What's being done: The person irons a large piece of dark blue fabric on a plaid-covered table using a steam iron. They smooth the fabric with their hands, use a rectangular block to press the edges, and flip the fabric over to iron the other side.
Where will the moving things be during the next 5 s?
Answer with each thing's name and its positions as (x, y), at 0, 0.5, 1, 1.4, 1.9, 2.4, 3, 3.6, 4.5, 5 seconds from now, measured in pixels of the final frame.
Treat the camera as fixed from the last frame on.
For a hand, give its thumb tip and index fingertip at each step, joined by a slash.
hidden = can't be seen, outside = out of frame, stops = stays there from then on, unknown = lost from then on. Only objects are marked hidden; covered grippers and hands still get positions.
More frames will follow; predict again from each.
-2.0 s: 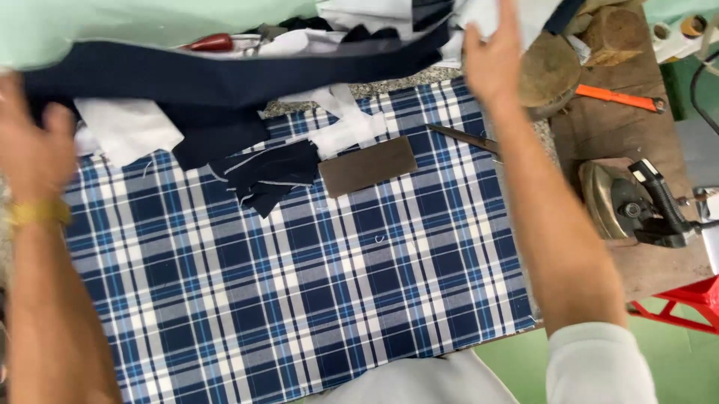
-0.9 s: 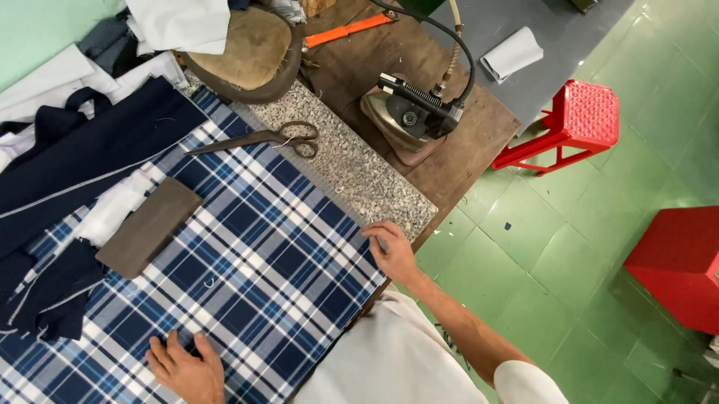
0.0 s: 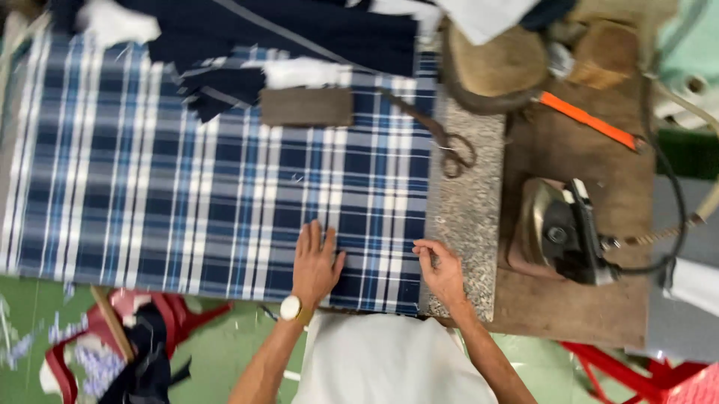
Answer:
navy trouser panel with white stitched edges: (144, 357) (144, 357) (144, 357) (144, 357) (144, 357) (144, 357) (144, 357) outside outside (48, 203)
left hand: (343, 252)/(332, 229) (329, 242)/(336, 225) (287, 229)/(281, 207) (238, 224)/(230, 203) (244, 162)/(230, 135) (256, 220)/(260, 209) (221, 344)/(213, 338) (143, 403)/outside outside (146, 293)/(156, 305)
right hand: (424, 248)/(414, 244) (390, 242)/(385, 240) (390, 239)/(386, 235) (385, 235)/(384, 231) (361, 238)/(376, 223) (372, 238)/(378, 226) (246, 253)/(239, 249) (230, 301)/(226, 298) (191, 329)/(180, 330) (267, 276)/(265, 261)

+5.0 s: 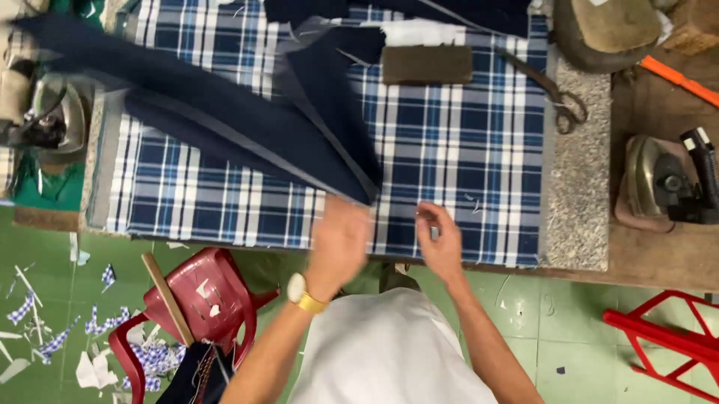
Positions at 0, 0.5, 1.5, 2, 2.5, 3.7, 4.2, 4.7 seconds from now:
navy trouser panel with white stitched edges: (264, 129) (351, 119) (376, 149) outside (344, 95) (326, 161) (341, 150) (342, 70)
left hand: (359, 216)/(363, 230) (318, 188)/(315, 178) (279, 97)/(291, 76) unknown
right hand: (421, 221)/(419, 205) (493, 207)/(492, 197) (478, 178)/(486, 148) (554, 35)/(555, 9) (541, 128)/(524, 107) (505, 141)/(506, 113) (538, 105)/(535, 97) (585, 119)/(570, 85)

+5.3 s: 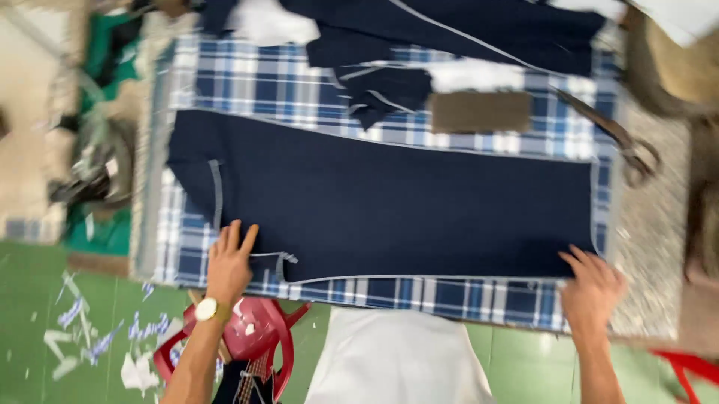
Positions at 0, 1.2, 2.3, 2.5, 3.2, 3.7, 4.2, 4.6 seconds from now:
navy trouser panel with white stitched edges: (376, 208) (350, 202) stops
steam iron with black handle and beige hose: outside outside outside outside (602, 286) (334, 233) (300, 168) (467, 198)
left hand: (235, 256)/(251, 227) (354, 201)/(342, 175) (298, 262)/(278, 246) (279, 279)/(257, 266) (250, 230)/(227, 213) (247, 231)/(230, 213) stops
right hand: (578, 284)/(564, 253) (410, 231)/(418, 206) outside outside (586, 261)/(616, 256) (278, 236)/(299, 219) (249, 159)/(273, 159) (451, 165)/(468, 180)

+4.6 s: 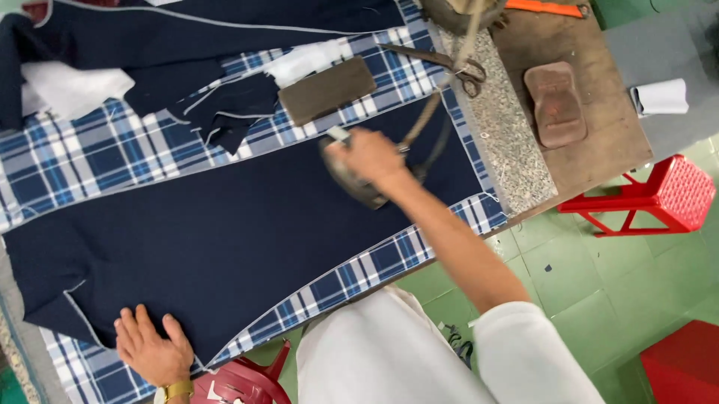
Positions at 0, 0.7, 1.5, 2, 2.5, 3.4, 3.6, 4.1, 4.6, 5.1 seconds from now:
steam iron with black handle and beige hose: (359, 168) (442, 151) (289, 287) (445, 201) (491, 180) (333, 187) (377, 152) (463, 132) (329, 213) (191, 330)
left hand: (166, 316)/(139, 308) (167, 317)/(142, 308) (168, 317)/(143, 308) (170, 318)/(144, 308) (169, 318)/(144, 307) (168, 316)/(143, 304) (167, 318)/(142, 307) (168, 319)/(142, 307) (163, 317)/(137, 307) (128, 350)/(109, 344)
right hand: (328, 146)/(351, 152) (417, 118)/(433, 131) (238, 307)/(260, 294) (415, 173)/(435, 178) (468, 147)/(484, 151) (281, 188)/(304, 186) (344, 132)/(363, 138) (454, 86)/(471, 107) (317, 184)/(340, 185) (160, 358)/(186, 332)

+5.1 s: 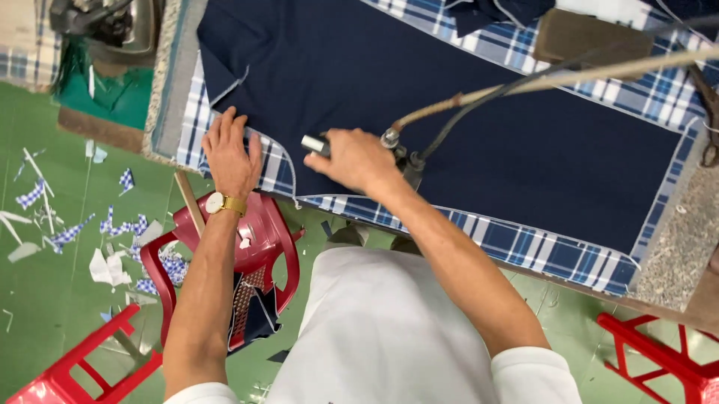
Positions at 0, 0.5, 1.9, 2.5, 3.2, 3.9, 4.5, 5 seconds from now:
steam iron with black handle and beige hose: (365, 159) (408, 188) (489, 187) (350, 27) (450, 113) (697, 180) (606, 178) (413, 165)
right hand: (310, 161)/(331, 158) (360, 179)/(382, 179) (449, 178)/(463, 178) outside/(329, 6) (411, 74)/(425, 94) outside (612, 132)/(606, 159) (366, 147)/(377, 160)

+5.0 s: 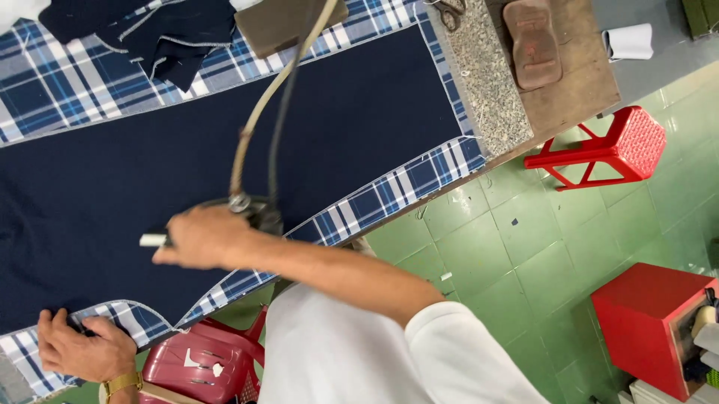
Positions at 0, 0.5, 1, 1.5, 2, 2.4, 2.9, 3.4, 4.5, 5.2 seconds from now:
steam iron with black handle and beige hose: (222, 228) (270, 222) (446, 111) (446, 122) (267, 232) (223, 210) (406, 73) (416, 107) (148, 277) (183, 176)
right hand: (154, 259)/(188, 251) (213, 242)/(238, 232) (428, 76)/(441, 94) (423, 86)/(450, 84) (211, 265)/(238, 253) (162, 233)/(191, 219) (380, 28)/(397, 44) (396, 62)/(413, 83) (77, 316)/(117, 287) (100, 179)/(143, 173)

